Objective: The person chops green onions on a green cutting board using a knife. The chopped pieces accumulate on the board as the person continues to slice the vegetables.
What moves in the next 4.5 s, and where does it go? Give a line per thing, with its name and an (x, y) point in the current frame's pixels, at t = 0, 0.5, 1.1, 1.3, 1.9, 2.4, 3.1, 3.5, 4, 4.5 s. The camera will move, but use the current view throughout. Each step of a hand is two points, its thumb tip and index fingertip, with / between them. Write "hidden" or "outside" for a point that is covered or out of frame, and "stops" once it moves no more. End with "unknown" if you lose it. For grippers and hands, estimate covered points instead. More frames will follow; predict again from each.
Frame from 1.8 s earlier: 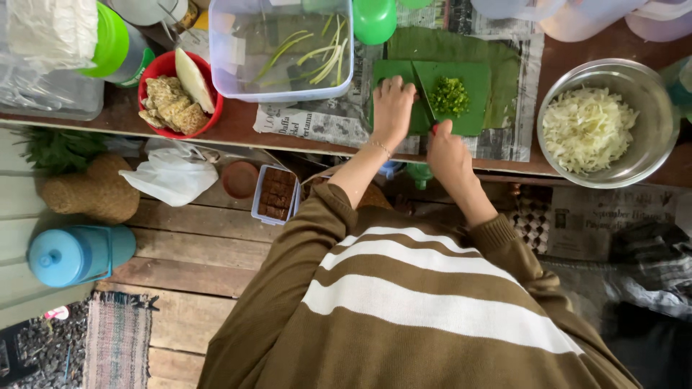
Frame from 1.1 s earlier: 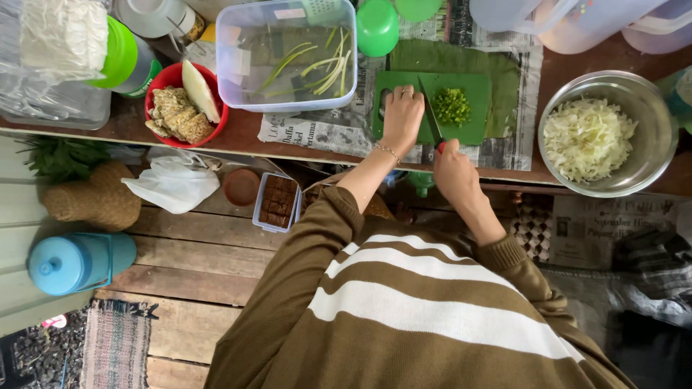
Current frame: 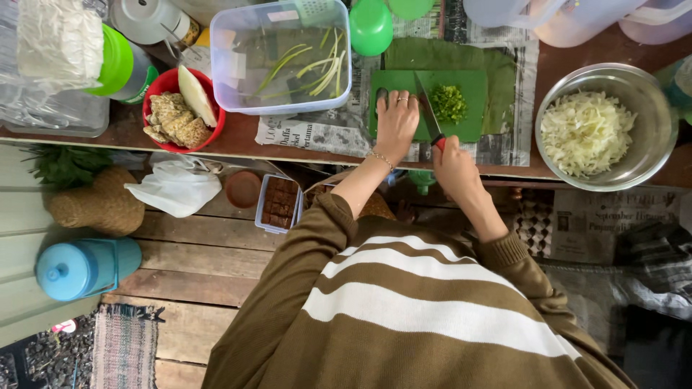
kitchen knife with red and black handle: (430, 117) (420, 107) (431, 120) (429, 118) (425, 116) (438, 111) (439, 115) (431, 117) (422, 104) (427, 121)
right hand: (431, 150)/(445, 153) (421, 138)/(433, 135) (432, 153)/(446, 154) (431, 155)/(445, 156) (431, 151)/(443, 138) (435, 142)/(449, 141) (430, 145)/(445, 148) (433, 148)/(445, 149) (423, 133)/(434, 127) (433, 157)/(445, 147)

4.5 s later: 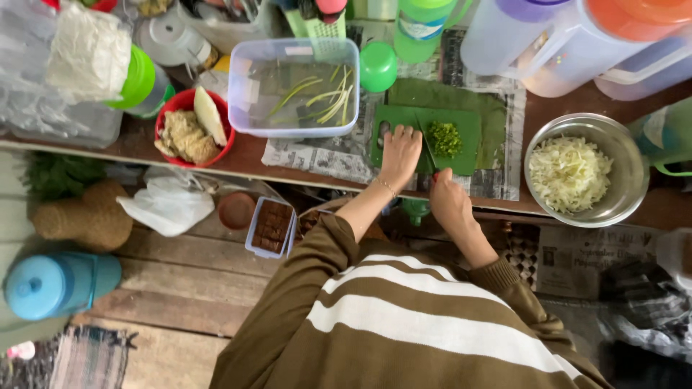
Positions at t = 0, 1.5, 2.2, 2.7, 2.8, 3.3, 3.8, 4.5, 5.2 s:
right hand: (433, 187)/(445, 178) (428, 173)/(437, 171) (430, 188)/(443, 191) (423, 176)/(435, 172) (423, 176)/(434, 172) (424, 177)/(436, 175) (428, 185)/(440, 188) stops

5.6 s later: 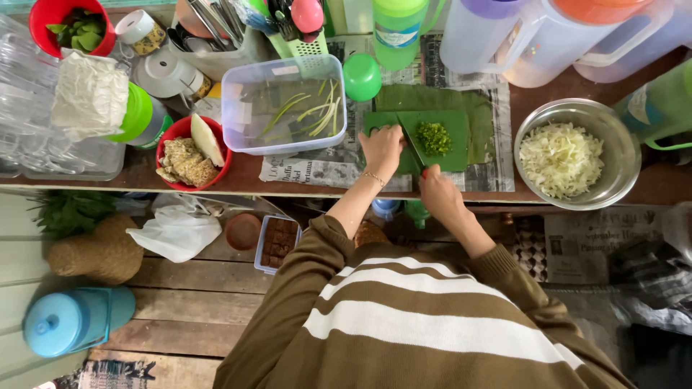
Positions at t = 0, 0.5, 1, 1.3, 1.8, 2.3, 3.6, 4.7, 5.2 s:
kitchen knife with red and black handle: (416, 153) (424, 157) (412, 150) (416, 156) (418, 157) (410, 147) (417, 148) (456, 147) (459, 148)
left hand: (400, 146)/(398, 141) (402, 146)/(403, 149) (399, 144)/(402, 147) (397, 147)/(398, 147) (401, 142)/(401, 150) (398, 146)/(399, 149) (397, 145)/(394, 146) (432, 150)/(407, 127) (428, 157)/(446, 121)
right hand: (420, 181)/(430, 180) (427, 183)/(438, 185) (416, 175)/(426, 176) (424, 183)/(434, 180) (423, 183)/(436, 184) (413, 172)/(423, 171) (419, 173)/(432, 172) (452, 167)/(454, 176) (456, 162)/(455, 172)

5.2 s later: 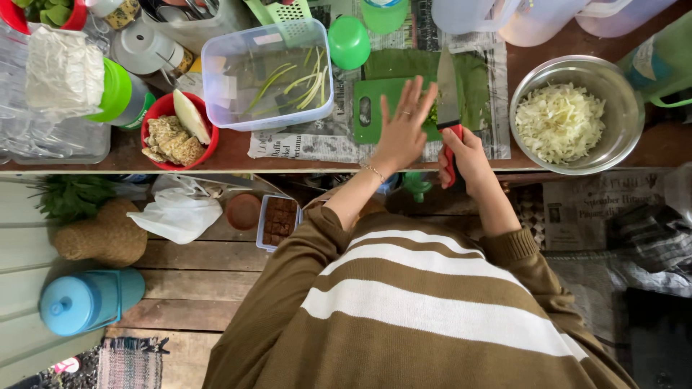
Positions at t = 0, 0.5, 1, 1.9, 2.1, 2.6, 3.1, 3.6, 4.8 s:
kitchen knife with red and black handle: (449, 113) (448, 123) (450, 113) (479, 129) (442, 129) (426, 130) (450, 125) (471, 116) (457, 111)
left hand: (419, 126)/(435, 86) (402, 126)/(429, 82) (392, 129)/(425, 81) (407, 127)/(416, 83) (401, 123)/(408, 81) (387, 117)/(407, 87) (388, 113)/(387, 85) (412, 113)/(410, 101) (286, 94)/(271, 96)
right hand: (446, 129)/(445, 140) (443, 141)/(454, 153) (455, 146)/(468, 130) (484, 157)/(490, 147) (454, 157)/(448, 165) (439, 151)/(440, 159) (460, 149)/(462, 149) (475, 141)/(480, 136) (455, 134)/(462, 132)

